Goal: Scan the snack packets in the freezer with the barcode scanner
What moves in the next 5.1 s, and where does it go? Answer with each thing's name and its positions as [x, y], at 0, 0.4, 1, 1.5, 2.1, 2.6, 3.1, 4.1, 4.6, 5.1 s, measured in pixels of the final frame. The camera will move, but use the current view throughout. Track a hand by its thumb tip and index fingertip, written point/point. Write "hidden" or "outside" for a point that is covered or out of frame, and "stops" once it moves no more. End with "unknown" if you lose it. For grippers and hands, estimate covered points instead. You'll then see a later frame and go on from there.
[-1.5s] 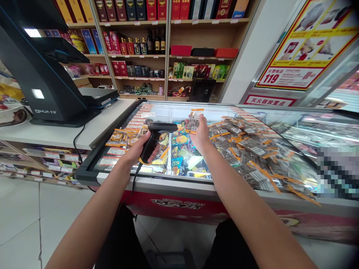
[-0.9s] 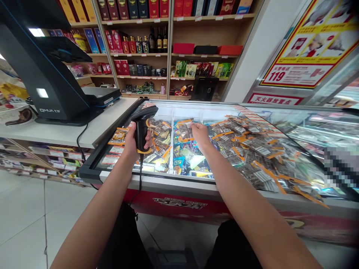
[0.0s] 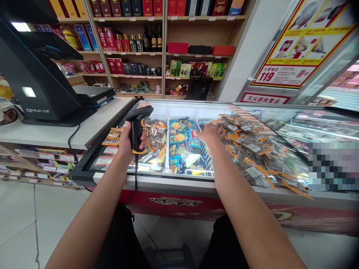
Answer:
black barcode scanner: [136, 126] [139, 126] [148, 130] [153, 134] [139, 127] [139, 126] [140, 126] [152, 132] [152, 131] [142, 128]
orange-edged snack packet: hidden [189, 127] [193, 119] [193, 119] [170, 135] [159, 133] [159, 133] hidden hidden hidden
orange-edged snack packet: hidden hidden hidden hidden hidden hidden [220, 126] [194, 125] [190, 127] [178, 129]
left hand: [131, 117]/[140, 131] [134, 118]/[142, 132] [143, 126]/[151, 137] [147, 130]/[151, 146] [134, 118]/[143, 132] [135, 119]/[144, 132] [136, 119]/[145, 132] [148, 130]/[152, 146] [147, 129]/[150, 146] [138, 120]/[146, 134]
right hand: [196, 131]/[204, 128] [186, 132]/[191, 126] [196, 111]/[189, 116] [198, 108]/[189, 114] [179, 126]/[178, 130] [176, 128]/[174, 125] [208, 130]/[216, 125] [209, 105]/[184, 115] [198, 108]/[177, 119] [185, 122]/[185, 122]

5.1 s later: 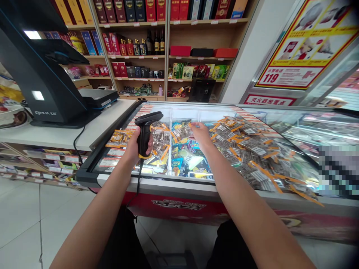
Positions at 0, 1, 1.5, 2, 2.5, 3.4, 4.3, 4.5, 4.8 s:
black barcode scanner: [145, 130] [145, 130] [146, 130] [146, 131] [158, 137] [144, 129] stops
orange-edged snack packet: [181, 132] [161, 138] [161, 138] [161, 138] hidden hidden hidden hidden hidden
orange-edged snack packet: hidden hidden [218, 126] [214, 124] [196, 127] [186, 135] [164, 141] stops
orange-edged snack packet: hidden hidden hidden hidden hidden hidden hidden [211, 129] [198, 130]
left hand: [141, 123]/[149, 136] [141, 123]/[149, 137] [143, 126]/[150, 138] [144, 126]/[150, 140] [154, 135]/[157, 154] [140, 123]/[150, 135] [138, 123]/[148, 132] [139, 122]/[149, 134] [141, 122]/[148, 136]
right hand: [188, 124]/[187, 124] [169, 141]/[166, 142] [213, 131]/[221, 127] [211, 126]/[217, 124] [209, 105]/[197, 117] [192, 125]/[191, 125] [198, 128]/[199, 126] [209, 131]/[215, 124] [195, 133]/[202, 130]

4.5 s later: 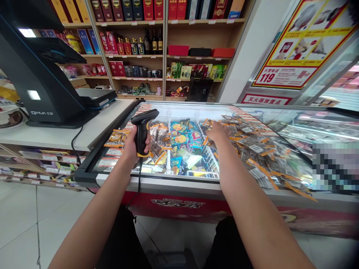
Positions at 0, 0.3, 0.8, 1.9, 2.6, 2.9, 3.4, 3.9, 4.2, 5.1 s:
black barcode scanner: [141, 128] [142, 128] [156, 135] [142, 128] [143, 129] [143, 129] [147, 131] stops
orange-edged snack packet: [209, 129] [196, 129] [189, 122] [172, 139] [175, 138] [175, 138] [175, 138] [175, 138] [175, 138] hidden
orange-edged snack packet: hidden hidden hidden hidden [216, 126] [205, 127] [197, 117] [187, 120] [196, 126] [173, 134]
left hand: [137, 122]/[147, 133] [139, 122]/[147, 136] [151, 133]/[156, 151] [138, 122]/[147, 134] [140, 123]/[148, 135] [140, 123]/[149, 133] [144, 128]/[151, 140] [147, 130]/[152, 144] stops
right hand: [207, 131]/[213, 123] [193, 133]/[200, 129] [192, 116]/[187, 117] [175, 132]/[175, 130] [213, 129]/[221, 126] [204, 131]/[207, 130] [193, 123]/[196, 118] [184, 128]/[187, 122] [194, 128]/[197, 123] [200, 127]/[205, 127]

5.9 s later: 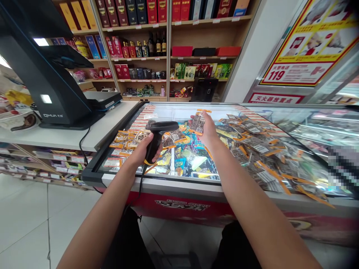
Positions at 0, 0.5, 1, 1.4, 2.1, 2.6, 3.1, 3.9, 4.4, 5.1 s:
black barcode scanner: [157, 135] [162, 138] [148, 131] [149, 131] [166, 121] [176, 125] [186, 134] [155, 116] [157, 118] [166, 121]
orange-edged snack packet: [198, 123] [195, 124] [183, 135] [176, 134] hidden hidden hidden hidden hidden hidden
orange-edged snack packet: hidden hidden hidden hidden [202, 136] [211, 125] [212, 126] [192, 136] [179, 134] hidden
left hand: [154, 133]/[158, 148] [159, 136]/[161, 152] [144, 126]/[152, 139] [145, 126]/[154, 139] [163, 112]/[172, 125] [172, 120]/[176, 136] [184, 130]/[182, 148] [150, 112]/[161, 119] [150, 110]/[163, 118] [161, 113]/[170, 125]
right hand: [201, 110]/[199, 114] [196, 110]/[188, 115] [191, 130]/[194, 128] [189, 131]/[189, 126] [201, 141]/[207, 130] [211, 119]/[213, 124] [214, 119]/[208, 120] [196, 133]/[198, 128] [186, 136]/[187, 128] [197, 153]/[199, 155]

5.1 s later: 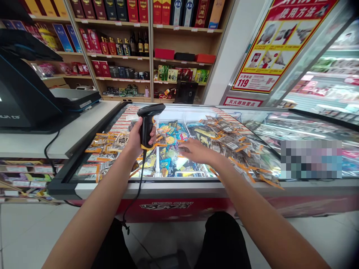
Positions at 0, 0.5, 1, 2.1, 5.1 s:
black barcode scanner: [148, 122] [150, 122] [159, 128] [140, 118] [156, 126]
orange-edged snack packet: [184, 147] [184, 128] [190, 127] [164, 134] hidden
left hand: [143, 113]/[152, 126] [147, 115]/[154, 129] [157, 123]/[159, 141] [134, 111]/[145, 122] [152, 119]/[156, 134]
right hand: [180, 153]/[182, 155] [177, 131]/[180, 128] [199, 117]/[185, 120] [172, 138]/[170, 135] [180, 126]/[180, 129]

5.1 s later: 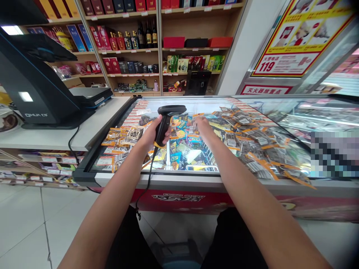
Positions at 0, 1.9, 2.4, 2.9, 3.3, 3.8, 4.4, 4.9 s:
black barcode scanner: [166, 120] [159, 117] [168, 122] [168, 121] [157, 115] [157, 116] [159, 117] [162, 119]
orange-edged snack packet: hidden [212, 107] [201, 115] [191, 122] [184, 127] [174, 128] hidden hidden
orange-edged snack packet: hidden hidden hidden hidden hidden hidden [197, 123] [206, 116]
left hand: [162, 112]/[166, 128] [157, 108]/[163, 123] [167, 116]/[167, 135] [166, 115]/[167, 131] [154, 106]/[159, 121] [155, 108]/[161, 121] [157, 109]/[161, 123] [160, 111]/[164, 128]
right hand: [191, 119]/[191, 122] [204, 108]/[207, 108] unknown

